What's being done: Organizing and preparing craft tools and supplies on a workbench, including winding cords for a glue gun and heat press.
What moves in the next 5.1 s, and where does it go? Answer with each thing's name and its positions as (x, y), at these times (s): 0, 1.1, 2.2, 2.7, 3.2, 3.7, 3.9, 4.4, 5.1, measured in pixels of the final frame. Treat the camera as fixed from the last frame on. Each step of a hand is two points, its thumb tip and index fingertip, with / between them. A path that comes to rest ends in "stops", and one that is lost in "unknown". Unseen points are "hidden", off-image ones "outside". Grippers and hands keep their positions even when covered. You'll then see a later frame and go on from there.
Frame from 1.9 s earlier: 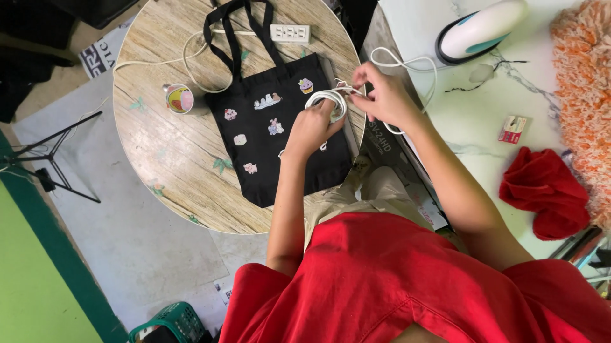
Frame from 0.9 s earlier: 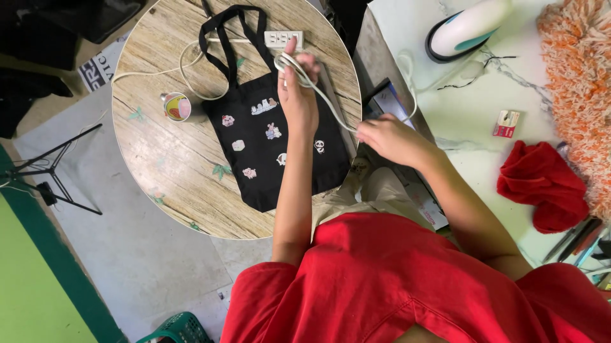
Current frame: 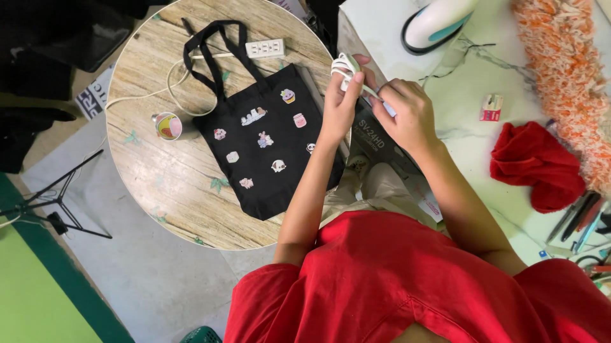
white power cord: (347, 71) (396, 86) (438, 122) (440, 66) (421, 78) (415, 79) (412, 71) (418, 64) (426, 71)
left hand: (359, 74)/(366, 60) (375, 67)/(400, 78) (456, 133)/(444, 143) (450, 58)/(449, 67) (439, 81)/(427, 70) (437, 91)/(437, 67) (428, 77)/(429, 64) (432, 62)/(432, 63) (442, 70)/(444, 69)
right hand: (374, 101)/(381, 99) (465, 108)/(462, 101) (465, 90)/(477, 91) (459, 84)/(465, 82) (470, 75)/(468, 69) (458, 69)/(458, 74) (460, 74)/(457, 75) (443, 86)/(456, 74) (447, 82)/(454, 82)

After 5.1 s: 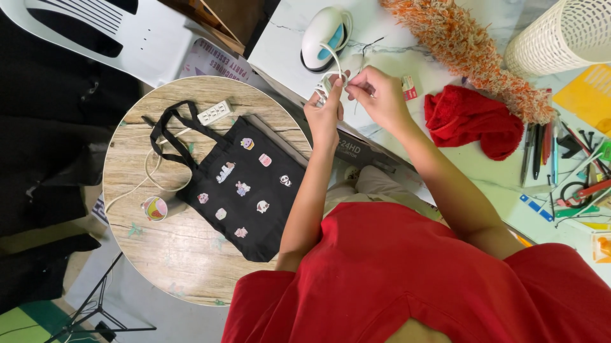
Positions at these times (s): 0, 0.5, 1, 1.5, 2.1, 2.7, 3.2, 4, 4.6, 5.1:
white power cord: (327, 86) (334, 93) (331, 89) (334, 98) (332, 109) (321, 104) (323, 100) (340, 112) (345, 102) (325, 85)
left hand: (338, 80)/(342, 78) (350, 97)/(343, 87) (348, 94)/(340, 82) (370, 125)/(361, 124) (350, 108)/(350, 101) (333, 105)/(341, 104) (325, 95)/(336, 96) (350, 103)/(354, 112) (356, 96)/(354, 109) (315, 83)/(324, 104)
right hand: (349, 87)/(354, 85) (353, 83)/(352, 78) (357, 103)/(358, 97) (341, 95)/(346, 92) (356, 89)/(359, 84) (360, 103)/(362, 100) (372, 117)/(359, 116) (362, 89)/(356, 86) (374, 54)/(373, 46) (357, 126)/(352, 117)

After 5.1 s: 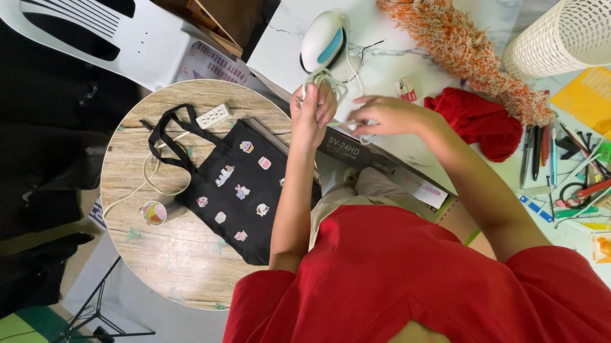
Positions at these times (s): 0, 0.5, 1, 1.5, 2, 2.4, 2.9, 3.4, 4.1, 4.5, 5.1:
white power cord: (323, 87) (345, 99) (317, 83) (305, 63) (330, 70) (325, 60) (313, 52) (317, 52) (359, 95) (341, 85) (327, 84)
white and blue mini heat press: (323, 42) (323, 42) (323, 42) (323, 42) (323, 42) (323, 42) (323, 42) (323, 42) (323, 42) (329, 48) (331, 51)
left hand: (313, 85)/(322, 106) (373, 110)/(350, 115) (340, 84)/(326, 83) (322, 57)/(324, 57) (359, 81)/(345, 69) (352, 73)/(341, 53) (311, 48)/(330, 42) (312, 49)/(325, 45) (371, 93)/(371, 105) (335, 71)/(349, 91) (342, 77)/(339, 76)
right hand: (355, 128)/(350, 118) (361, 81)/(378, 75) (363, 79)/(379, 79) (347, 107)/(346, 100) (357, 98)/(351, 104) (368, 61)/(365, 58) (348, 98)/(354, 91) (355, 76)/(361, 69) (361, 61)/(362, 56) (353, 73)/(347, 71) (374, 69)/(371, 57)

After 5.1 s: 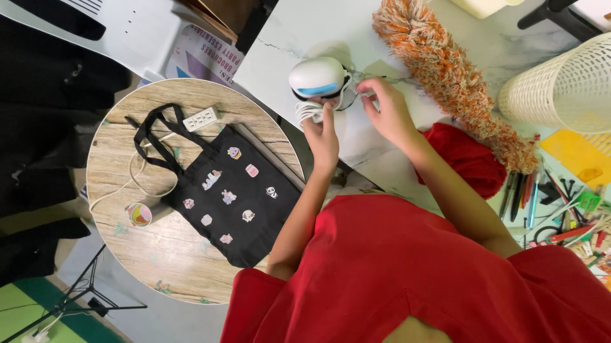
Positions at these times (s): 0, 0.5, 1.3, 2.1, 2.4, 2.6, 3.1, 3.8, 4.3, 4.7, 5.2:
white power cord: (313, 111) (318, 112) (322, 108) (321, 107) (322, 108) (321, 107) (325, 109) (325, 106) (327, 108) (325, 108) (322, 107)
left hand: (329, 104)/(327, 103) (331, 108)/(328, 105) (339, 106)/(334, 104) (341, 104)/(335, 100) (341, 104)/(335, 101) (341, 105)/(336, 102) (348, 106)/(343, 106) (347, 107)/(342, 105) (352, 107)/(345, 106) (348, 104)/(343, 106) (345, 106)/(340, 106)
right hand: (363, 98)/(361, 88) (352, 92)/(357, 86) (350, 111)/(350, 111) (359, 113)/(355, 124) (357, 114)/(355, 125) (358, 116)/(356, 124) (360, 117)/(370, 119) (367, 111)/(358, 111) (359, 113)/(365, 110) (355, 120)/(359, 117) (358, 112)/(358, 108)

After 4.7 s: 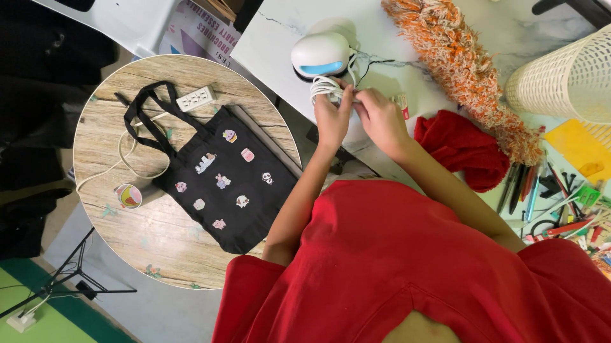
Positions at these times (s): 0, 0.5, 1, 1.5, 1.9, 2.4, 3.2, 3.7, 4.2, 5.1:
left hand: (351, 86)/(345, 87) (347, 88)/(341, 88) (333, 89)/(333, 84) (330, 92)/(334, 85) (331, 95)/(333, 89) (326, 91)/(331, 87) (327, 93)/(335, 87) (328, 90)/(338, 86) (329, 88)/(338, 84) (331, 89)/(342, 80)
right hand: (357, 103)/(361, 99) (361, 94)/(361, 90) (349, 68)/(350, 68) (345, 74)/(345, 71) (330, 74)/(334, 74) (344, 75)/(342, 72) (346, 83)/(349, 80) (347, 97)/(350, 93) (344, 91)/(347, 89) (340, 94)/(344, 88)

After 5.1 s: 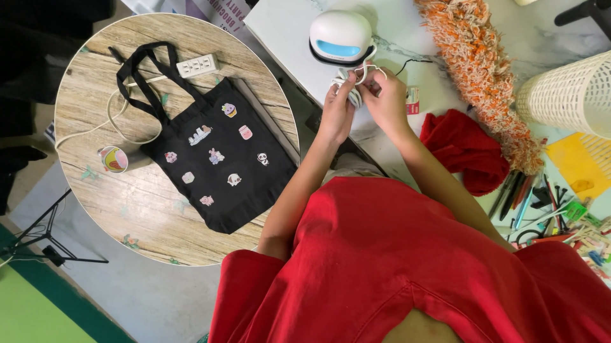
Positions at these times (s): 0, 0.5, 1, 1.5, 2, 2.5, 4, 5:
right hand: (359, 83)/(363, 77) (358, 87)/(360, 85) (363, 79)/(364, 67) (362, 89)/(360, 84) (352, 108)/(349, 101) (350, 113)/(347, 106) (361, 80)/(362, 75) (370, 70)/(374, 67)

